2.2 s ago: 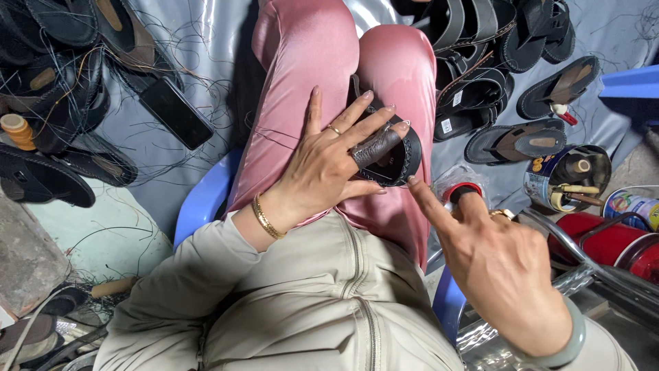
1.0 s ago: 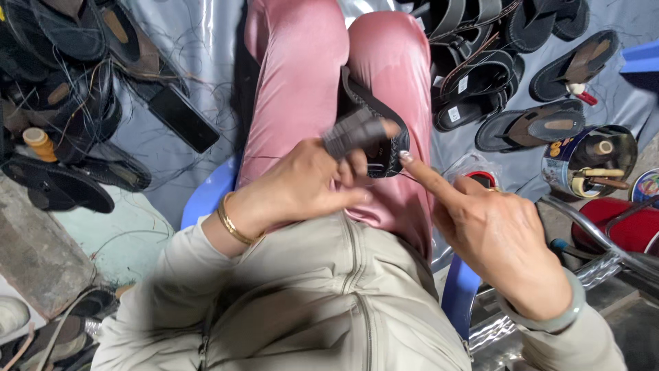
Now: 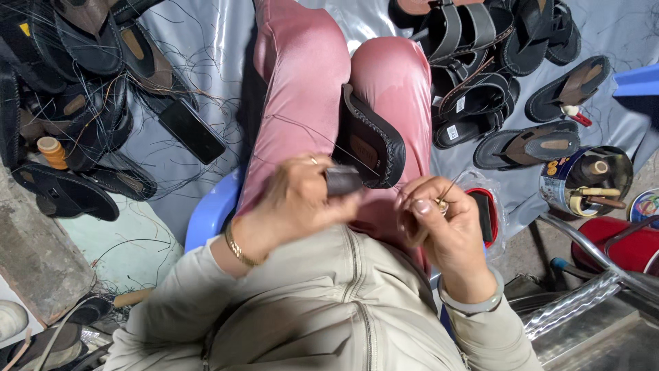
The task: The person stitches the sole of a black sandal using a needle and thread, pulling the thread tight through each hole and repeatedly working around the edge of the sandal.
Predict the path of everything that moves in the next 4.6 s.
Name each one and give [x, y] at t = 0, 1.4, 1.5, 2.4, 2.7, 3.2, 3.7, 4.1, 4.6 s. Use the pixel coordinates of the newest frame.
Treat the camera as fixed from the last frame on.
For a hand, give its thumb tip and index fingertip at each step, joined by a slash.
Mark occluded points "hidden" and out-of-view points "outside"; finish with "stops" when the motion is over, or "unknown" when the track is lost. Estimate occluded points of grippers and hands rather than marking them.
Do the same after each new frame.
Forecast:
wooden-handled stitching awl: [437, 207] [510, 215] [494, 203] [435, 194] [440, 197] [437, 196] [436, 197] [396, 198] [407, 216]
black sewing thread: [362, 165] [417, 183] [419, 185] [271, 154] [271, 154] [271, 154] [271, 154] [271, 154] [271, 181]
left hand: [364, 200]/[334, 202] [330, 130]/[327, 115] [394, 196]/[381, 175] [382, 194]/[381, 121] [381, 192]/[385, 123] [382, 191]/[385, 123] [385, 190]/[388, 124] [374, 200]/[378, 145] [352, 197]/[365, 179]
right hand: [412, 203]/[405, 209] [486, 194]/[481, 219] [462, 189]/[463, 199] [436, 208]/[406, 172] [443, 215]/[409, 173] [439, 209]/[408, 173] [447, 211]/[407, 172] [397, 211]/[407, 202] [392, 219]/[403, 191]

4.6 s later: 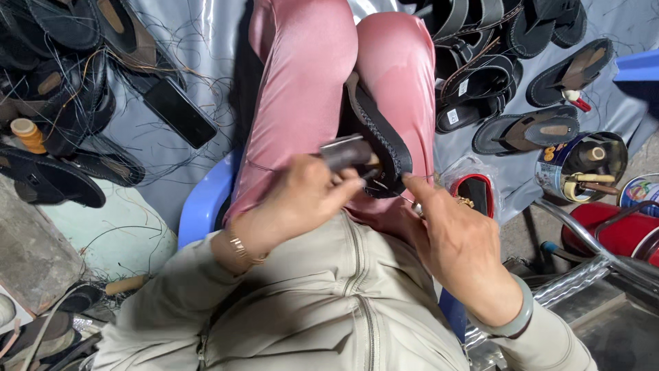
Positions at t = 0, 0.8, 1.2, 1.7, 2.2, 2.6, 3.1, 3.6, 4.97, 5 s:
wooden-handled stitching awl: [416, 207] [431, 221] [439, 229] [633, 198] [480, 215] [502, 222] [425, 200] [442, 200] [506, 250] [502, 254]
black sewing thread: [270, 168] [367, 171] [364, 168] [405, 184] [352, 136] [368, 173] [309, 162] [273, 148] [428, 205] [427, 206]
left hand: [359, 188]/[373, 168] [329, 142]/[316, 139] [378, 212]/[348, 206] [310, 223]/[287, 219] outside [338, 103]/[319, 120] [106, 101]/[94, 80] [393, 196]/[404, 128] [389, 189]/[416, 159] [383, 182]/[412, 158]
right hand: [400, 209]/[412, 180] [468, 266]/[455, 258] [403, 225]/[397, 220] [603, 181]/[616, 164] [449, 212]/[448, 222] [476, 207]/[469, 223] [437, 221]/[418, 183] [440, 218]/[418, 179] [508, 267]/[492, 217] [498, 266]/[481, 224]

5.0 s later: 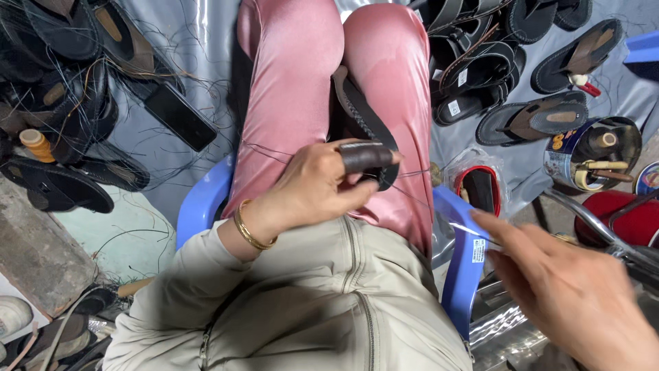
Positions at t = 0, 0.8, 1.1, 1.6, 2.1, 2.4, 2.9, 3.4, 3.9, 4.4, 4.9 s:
wooden-handled stitching awl: [494, 245] [598, 186] [634, 165] [436, 201] [517, 197] [412, 181] [438, 186] [392, 194] [395, 201] [514, 265] [431, 235]
black sewing thread: [415, 199] [345, 158] [391, 175] [327, 128] [411, 168] [303, 155] [241, 143] [241, 143] [261, 171] [412, 209] [348, 171]
left hand: [370, 176]/[397, 150] [409, 236]/[411, 209] [294, 196]/[262, 196] [176, 8]/[216, 2] [391, 199]/[354, 194] [105, 102]/[90, 86] [375, 192]/[370, 116] [363, 191]/[356, 144] [355, 194]/[339, 203] [375, 196]/[365, 173] [311, 157]/[289, 154]
right hand: [490, 258]/[472, 216] [411, 226]/[381, 205] [604, 155]/[613, 134] [461, 183]/[472, 198] [480, 180]/[489, 189] [435, 202]/[410, 165] [443, 207]/[408, 166] [398, 206]/[405, 197] [403, 211]/[395, 185] [513, 270]/[493, 216] [386, 235]/[411, 205]

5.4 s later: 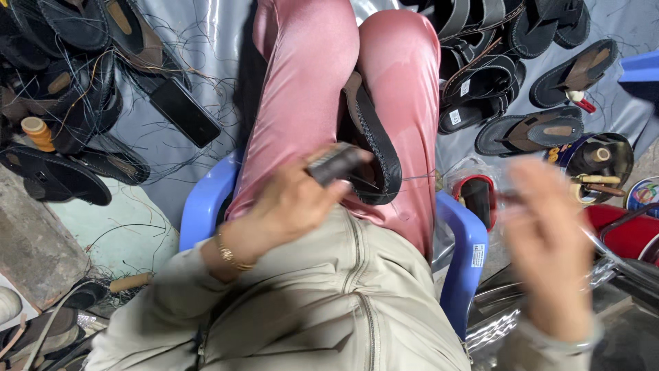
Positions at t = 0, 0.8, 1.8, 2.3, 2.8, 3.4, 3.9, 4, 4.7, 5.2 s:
wooden-handled stitching awl: [435, 235] [434, 234] [414, 197] [392, 189] [380, 201] [388, 201] [514, 265] [465, 253] hidden hidden
black sewing thread: [412, 179] [328, 143] [360, 186] [272, 151] [272, 157] [273, 161] [419, 215] [414, 217] [352, 173] [400, 186]
left hand: [344, 189]/[356, 169] [224, 13]/[248, 34] [368, 203]/[347, 160] [386, 199]/[363, 163] [352, 199]/[352, 193] [364, 203]/[371, 165] [378, 200]/[377, 176] [361, 186]/[385, 168] [421, 256]/[408, 249] [304, 233]/[285, 237]
right hand: [500, 213]/[505, 177] [454, 203]/[462, 223] [435, 219]/[409, 180] [407, 209]/[418, 199] [398, 214]/[406, 212] [404, 215]/[396, 187] [505, 277]/[491, 227] [483, 278]/[465, 249] [406, 221]/[386, 210] [523, 188]/[527, 164]

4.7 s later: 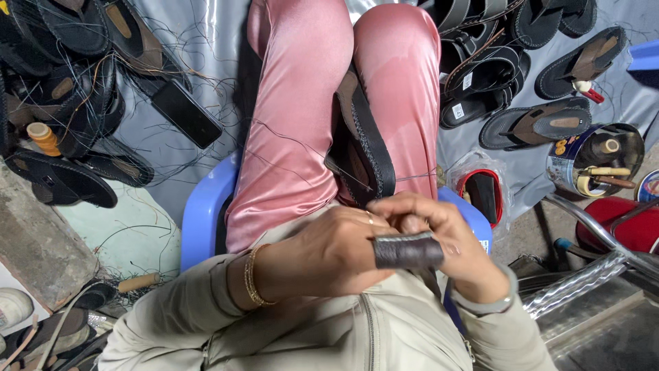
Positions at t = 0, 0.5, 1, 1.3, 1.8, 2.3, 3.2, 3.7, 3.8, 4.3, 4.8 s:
wooden-handled stitching awl: hidden hidden [425, 245] [510, 207] [402, 190] [406, 188] [384, 193] [398, 196] [383, 193] [407, 199] [436, 206]
black sewing thread: [345, 173] [396, 185] [327, 144] [419, 192] [299, 167] [262, 155] [262, 155] [267, 170] [269, 173] [415, 201] [304, 135]
left hand: [413, 257]/[399, 250] [298, 234]/[280, 239] [217, 12]/[248, 26] [359, 172]/[368, 176] [161, 130]/[160, 115] [381, 209]/[348, 172] [370, 204]/[356, 164] [361, 192]/[366, 163] [364, 202]/[370, 161] [378, 187]/[391, 163] [351, 186]/[355, 161]
right hand: [400, 221]/[381, 210] [523, 184]/[527, 160] [447, 191]/[453, 216] [474, 179]/[468, 207] [427, 213]/[404, 185] [448, 205]/[405, 184] [401, 205]/[403, 192] [396, 208]/[395, 176] [401, 210]/[389, 174] [506, 259]/[483, 216] [405, 201]/[409, 203]

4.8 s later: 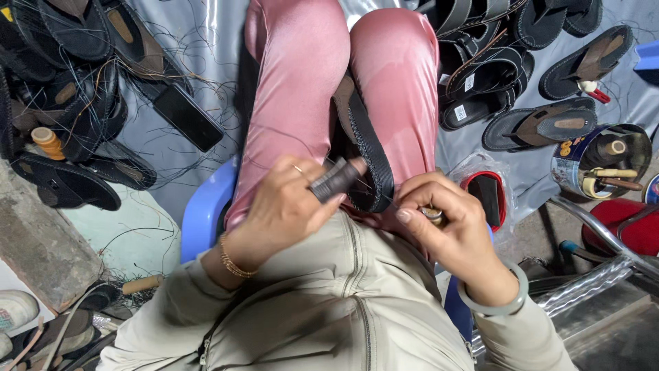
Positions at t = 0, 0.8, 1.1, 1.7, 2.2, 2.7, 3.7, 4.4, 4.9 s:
black sandal with brown strap: [362, 140] [362, 140] [362, 140] [362, 140] [348, 125] [360, 87] [358, 96] [358, 104] [361, 102]
wooden-handled stitching awl: [430, 214] [431, 219] [431, 220] [474, 162] [375, 174] [385, 135] [410, 200] [387, 189] [402, 194]
black sewing thread: [299, 142] [346, 179] [393, 191] [353, 188] [277, 189] [299, 182] [260, 171] [289, 175] [271, 173]
left hand: [346, 193]/[349, 169] [301, 179]/[303, 193] [192, 44]/[219, 45] [284, 186]/[286, 153] [196, 153]/[195, 140] [252, 183]/[227, 176] [366, 202]/[344, 175] [359, 242]/[360, 226] [369, 212]/[371, 160]
right hand: [399, 209]/[403, 210] [422, 195]/[417, 167] [456, 199]/[465, 216] [436, 153]/[431, 159] [361, 171]/[366, 114] [365, 143]/[381, 85] [403, 217]/[391, 182] [404, 205]/[407, 197] [416, 216]/[395, 172]

